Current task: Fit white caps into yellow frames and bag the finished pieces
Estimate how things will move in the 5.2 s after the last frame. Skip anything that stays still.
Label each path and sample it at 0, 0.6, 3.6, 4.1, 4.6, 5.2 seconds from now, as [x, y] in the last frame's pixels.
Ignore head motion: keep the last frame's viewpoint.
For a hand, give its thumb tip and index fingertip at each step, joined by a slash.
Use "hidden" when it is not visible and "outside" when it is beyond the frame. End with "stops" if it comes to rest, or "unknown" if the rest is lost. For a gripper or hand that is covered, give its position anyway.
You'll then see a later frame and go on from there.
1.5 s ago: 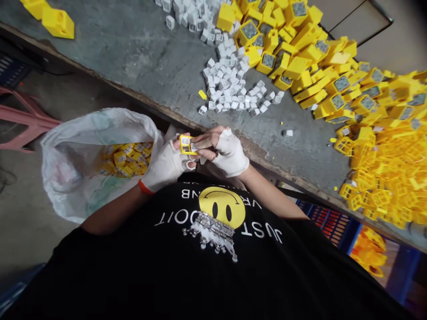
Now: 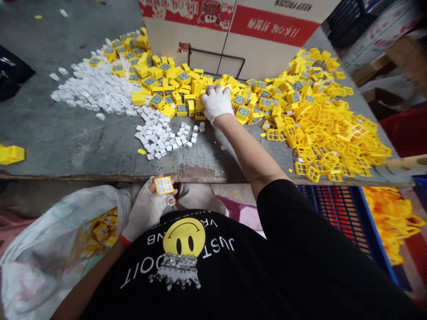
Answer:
yellow four-slot frame: [163, 185] [177, 187] hidden hidden hidden hidden
yellow four-slot frame: hidden hidden hidden [196, 181] [192, 179] [183, 177]
yellow block housing: [202, 103] [205, 161] hidden hidden hidden hidden
white cap: [167, 188] [181, 190] hidden hidden hidden hidden
white cap: [223, 148] [223, 148] [223, 148] [225, 146] [202, 171] [186, 174]
left hand: [161, 181]/[161, 178] [170, 182]/[173, 178] [147, 186]/[150, 180] [196, 176]/[197, 173] [190, 172]/[192, 172] [180, 170]/[181, 171]
right hand: [200, 107]/[199, 97] [204, 170]/[206, 150] [261, 127]/[269, 126] [224, 154]/[224, 145] [198, 174]/[199, 170] [206, 134]/[203, 129]

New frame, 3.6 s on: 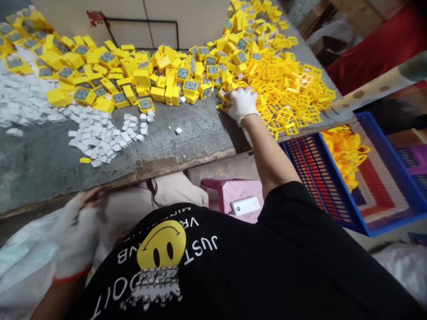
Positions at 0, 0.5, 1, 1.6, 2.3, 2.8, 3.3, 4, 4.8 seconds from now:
yellow four-slot frame: hidden [153, 176] [149, 175] [138, 177] [139, 177] [138, 179] [142, 180] [134, 180] [134, 177]
white cap: [179, 131] [180, 131] [158, 164] [136, 173] [138, 173] [137, 176] [141, 177] hidden hidden
white cap: hidden hidden hidden [157, 120] [135, 175] [134, 177] [137, 177] [130, 178] hidden
white cap: hidden hidden hidden hidden hidden [166, 140] [162, 147] [147, 177] [139, 176]
left hand: [101, 198]/[103, 190] [147, 171]/[156, 168] [142, 170]/[150, 168] [128, 171]/[137, 170] [128, 171]/[140, 172] [129, 175]/[137, 175] [130, 175]/[140, 176] [127, 177]/[130, 176] [127, 180]/[125, 170]
right hand: [214, 101]/[224, 98] [183, 140]/[182, 130] [157, 168]/[158, 164] [162, 123]/[158, 119] [147, 144]/[142, 144] [166, 138]/[168, 137] [165, 149]/[162, 149] [147, 175]/[148, 173] [134, 182]/[150, 177]

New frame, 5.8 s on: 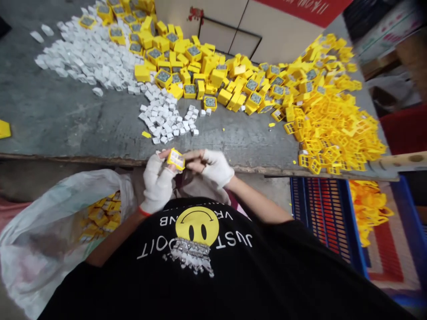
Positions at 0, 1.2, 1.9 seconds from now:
yellow four-slot frame: [176, 160] [191, 165] [191, 166]
yellow block housing: hidden [231, 140] [208, 152]
left hand: [174, 161]/[172, 152] [187, 160]/[187, 157] [184, 160]/[188, 158]
right hand: [183, 159]/[185, 158] [241, 145]/[241, 135] [206, 163]/[202, 136]

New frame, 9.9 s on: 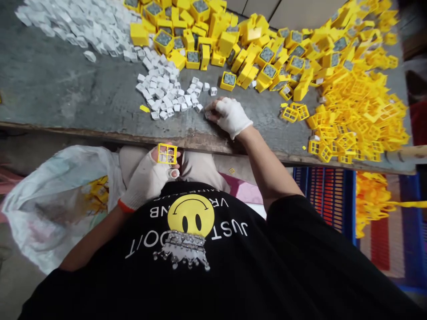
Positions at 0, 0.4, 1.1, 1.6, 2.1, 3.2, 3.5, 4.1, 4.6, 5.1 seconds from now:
yellow four-slot frame: [167, 154] [180, 155] [192, 154] [188, 154] [175, 147] [164, 149] [174, 148] [175, 148] [175, 145] [176, 149]
white cap: [206, 111] [213, 121] [197, 149] [193, 150] [178, 144] [167, 144] [170, 144] [177, 143] [176, 140] [178, 144]
white cap: hidden hidden hidden hidden hidden hidden [189, 142] [181, 150] [181, 145] [181, 151]
white cap: hidden hidden hidden hidden hidden hidden hidden hidden [192, 134] [174, 153]
left hand: [165, 146]/[172, 148] [175, 147]/[180, 145] [187, 149]/[189, 145] [180, 144]/[190, 149] [168, 136]/[175, 143] [160, 146]/[163, 141] [172, 148]/[169, 137] [171, 144]/[172, 140] [171, 145]/[169, 136] [172, 145]/[174, 142]
right hand: [205, 117]/[204, 114] [213, 127]/[209, 112] [198, 156]/[195, 153] [196, 156]/[189, 153] [205, 112]/[197, 108] [202, 114]/[200, 113] [190, 143]/[190, 141] [223, 99]/[218, 91] [192, 129]/[190, 132] [201, 108]/[200, 107]

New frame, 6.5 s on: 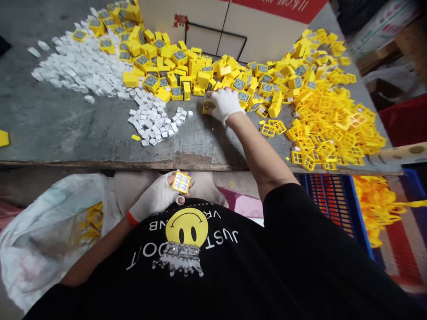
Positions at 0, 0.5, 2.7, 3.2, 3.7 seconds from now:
yellow four-slot frame: [181, 182] [172, 177] hidden hidden hidden
yellow four-slot frame: hidden hidden hidden [274, 129] [234, 140]
yellow block housing: [209, 106] [209, 138] hidden hidden hidden
white cap: [185, 180] [176, 174] hidden hidden hidden
white cap: [183, 187] [175, 181] hidden hidden hidden
white cap: [177, 185] [168, 180] hidden hidden hidden
left hand: [181, 174]/[185, 176] [167, 171]/[174, 170] unknown
right hand: [199, 109]/[203, 101] [213, 147]/[210, 130] unknown

